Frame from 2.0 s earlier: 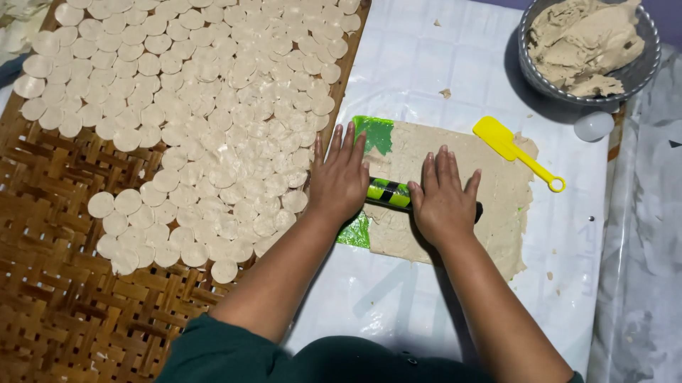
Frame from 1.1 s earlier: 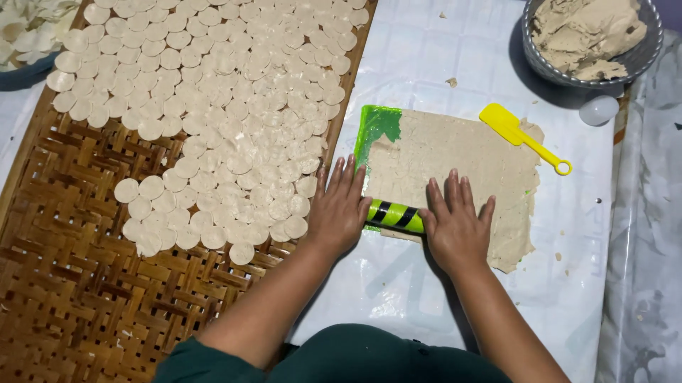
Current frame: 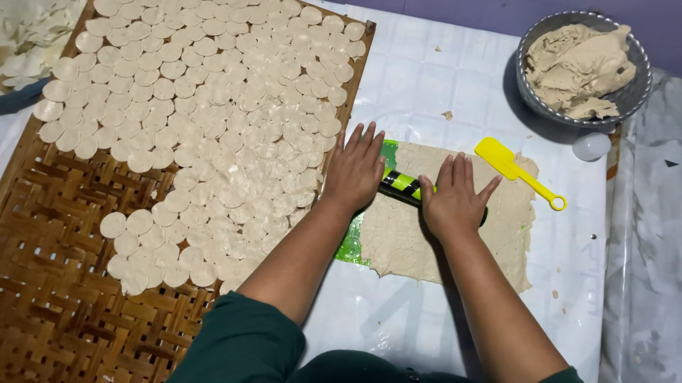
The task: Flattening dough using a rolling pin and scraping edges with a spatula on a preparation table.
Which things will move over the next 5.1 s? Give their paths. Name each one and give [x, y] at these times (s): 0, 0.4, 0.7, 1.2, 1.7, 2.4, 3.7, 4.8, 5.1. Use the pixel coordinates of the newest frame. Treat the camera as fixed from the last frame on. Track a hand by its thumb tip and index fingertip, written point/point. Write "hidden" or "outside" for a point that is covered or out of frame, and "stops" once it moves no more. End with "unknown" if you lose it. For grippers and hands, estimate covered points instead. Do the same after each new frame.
green and black striped rolling pin: [413, 190] [411, 187] [413, 194] [418, 164] [422, 148] [441, 182] [417, 224] [395, 304] [416, 264]
left hand: [384, 158]/[380, 132] [381, 150]/[374, 123] [373, 164]/[369, 138] [384, 115]/[377, 89] [392, 114]/[381, 91] [339, 160]/[330, 119] [380, 164]/[372, 130] [339, 297]/[359, 272] [380, 254]/[382, 235]
right hand: [423, 180]/[453, 158] [419, 182]/[441, 156] [399, 202]/[434, 172] [416, 159]/[435, 133] [405, 163]/[427, 126] [435, 200]/[450, 175] [410, 221]/[425, 195] [427, 318]/[432, 284] [443, 277]/[446, 244]

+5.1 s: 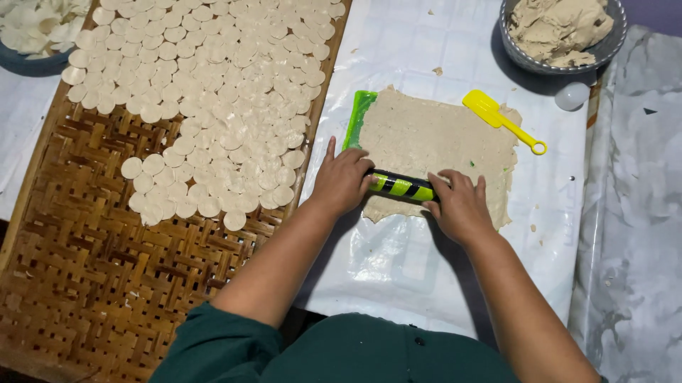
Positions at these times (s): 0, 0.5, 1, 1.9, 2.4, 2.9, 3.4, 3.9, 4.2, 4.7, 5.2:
green and black striped rolling pin: [402, 187] [404, 205] [450, 250] [566, 158] [532, 164] stops
yellow plastic spatula: [501, 119] [501, 119] [500, 119] outside [544, 177] [383, 214] [411, 224] [501, 255] [491, 268] [437, 269] [453, 185]
bunch of dough trimmings: hidden hidden hidden hidden hidden hidden [359, 222] [359, 222] [361, 223] [398, 246] [390, 245]
left hand: [368, 180]/[370, 163] [377, 207]/[372, 177] [386, 243]/[402, 217] [536, 206]/[516, 188] [415, 236]/[423, 224] [335, 232]/[332, 218] [350, 236]/[345, 218] [349, 230]/[345, 222] [352, 231]/[349, 223] [387, 250]/[383, 229] [385, 248]/[383, 237]
right hand: [427, 200]/[431, 169] [414, 223]/[431, 186] [526, 139]/[530, 126] [679, 196]/outside [533, 180]/[546, 183] [377, 216]/[380, 210] [407, 227]/[406, 221] [518, 257]/[502, 246] [493, 274]/[496, 274] [434, 272]/[434, 283] [458, 189]/[457, 186]

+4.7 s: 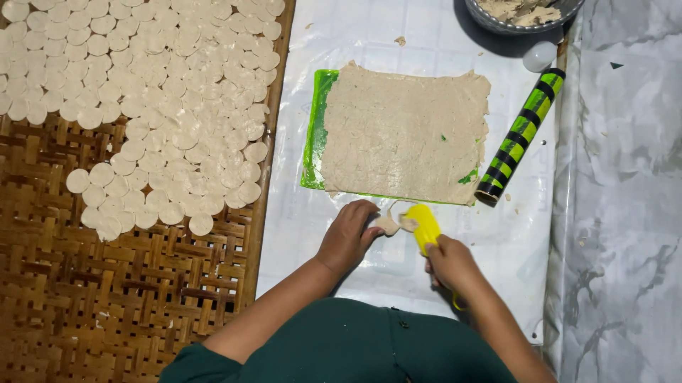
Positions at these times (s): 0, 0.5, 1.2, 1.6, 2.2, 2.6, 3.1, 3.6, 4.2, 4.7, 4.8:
yellow plastic spatula: [429, 240] [434, 150] [373, 66] [459, 73] [557, 78] [525, 83] [496, 102] [493, 99] [500, 88] [424, 81] [400, 73]
bunch of dough trimmings: [390, 223] [383, 224] [370, 191] [366, 181] [364, 177] [363, 175] [373, 171] [372, 172] [367, 165] [341, 92] [336, 78]
left hand: [381, 230]/[375, 210] [378, 228]/[375, 218] [364, 194]/[366, 178] [358, 182]/[361, 168] [354, 179]/[358, 163] [355, 178]/[360, 162] [365, 174]/[369, 162] [363, 175]/[367, 162] [357, 168]/[362, 153] [330, 96]/[334, 80] [326, 79]/[327, 65]
right hand: [427, 245]/[428, 256] [446, 162]/[445, 158] [377, 82]/[380, 77] [464, 92]/[472, 88] [560, 91]/[567, 89] [536, 106]/[536, 95] [496, 123]/[509, 121] [492, 115]/[500, 120] [496, 114]/[503, 114] [430, 89]/[434, 104] [408, 83]/[411, 96]

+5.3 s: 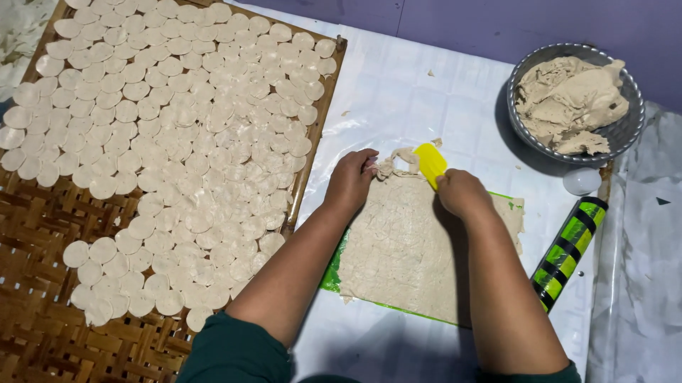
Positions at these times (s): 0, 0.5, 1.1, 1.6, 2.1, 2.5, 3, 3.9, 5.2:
green and black striped rolling pin: [563, 257] [563, 257] [563, 257] [563, 257] [574, 305] [396, 298] [381, 253] [372, 276] [365, 293]
yellow plastic spatula: [438, 176] [398, 213] [511, 305] [655, 359] [642, 380] stops
bunch of dough trimmings: [388, 166] [370, 194] hidden hidden [346, 226] hidden hidden hidden hidden
left hand: [375, 169]/[374, 154] [359, 195]/[361, 177] [371, 226]/[356, 185] [367, 225]/[344, 188] [319, 198]/[318, 167] [333, 208]/[327, 172] [347, 192]/[341, 163] [334, 232]/[328, 203] [331, 215]/[320, 187]
right hand: [439, 177]/[443, 181] [403, 216]/[404, 218] [501, 299]/[493, 310] [635, 349]/[660, 358] [534, 275]/[562, 276] [411, 273]/[407, 237] [385, 224]/[399, 199] [384, 246]/[405, 216] [401, 230]/[410, 206]

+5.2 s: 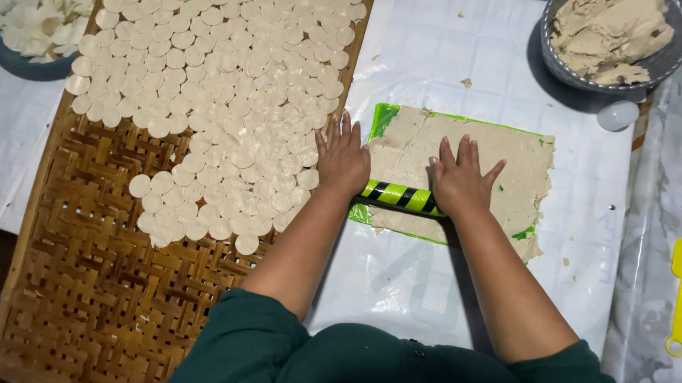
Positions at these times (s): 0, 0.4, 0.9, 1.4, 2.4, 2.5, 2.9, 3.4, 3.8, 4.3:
green and black striped rolling pin: [403, 198] [401, 205] [393, 231] [407, 194] [427, 157] [422, 163] [423, 135] [420, 110] [432, 143] [436, 116]
left hand: [366, 147]/[355, 122] [361, 162]/[355, 131] [362, 220]/[352, 186] [367, 196]/[370, 165] [385, 118]/[374, 85] [381, 129]/[369, 95] [390, 99]/[384, 77] [398, 47]/[387, 27] [372, 113]/[361, 83] [415, 78]/[408, 56]
right hand: [435, 160]/[445, 138] [430, 174]/[436, 153] [417, 230]/[426, 200] [434, 219]/[434, 188] [425, 170]/[438, 145] [410, 187]/[431, 154] [421, 127]/[449, 97] [442, 132]/[448, 99] [439, 163]/[444, 133] [451, 90]/[462, 69]

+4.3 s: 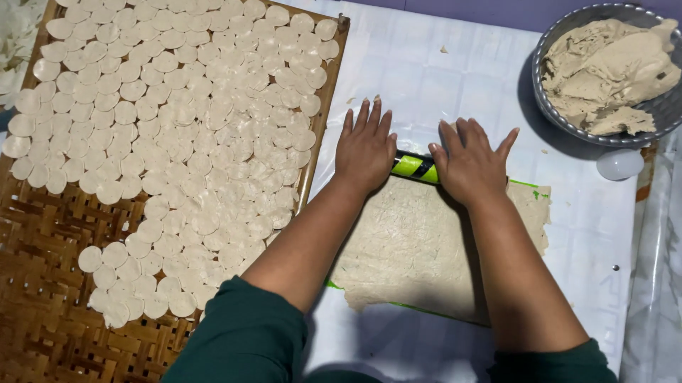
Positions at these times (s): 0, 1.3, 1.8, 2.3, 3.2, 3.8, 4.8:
green and black striped rolling pin: [420, 168] [400, 283] [398, 354] [442, 380] [457, 314] stops
yellow plastic spatula: outside outside outside outside [532, 351] [397, 352] [612, 373]
left hand: [395, 134]/[387, 109] [368, 236]/[361, 198] [354, 324]/[356, 289] [395, 339]/[401, 313] [325, 311]/[324, 302] [370, 348]/[350, 331] [498, 326]/[495, 317]
right hand: [434, 145]/[445, 121] [418, 256]/[430, 225] [419, 345]/[431, 309] [487, 354]/[498, 324] [534, 350]/[534, 336] [405, 328]/[405, 324] [588, 356]/[577, 347]

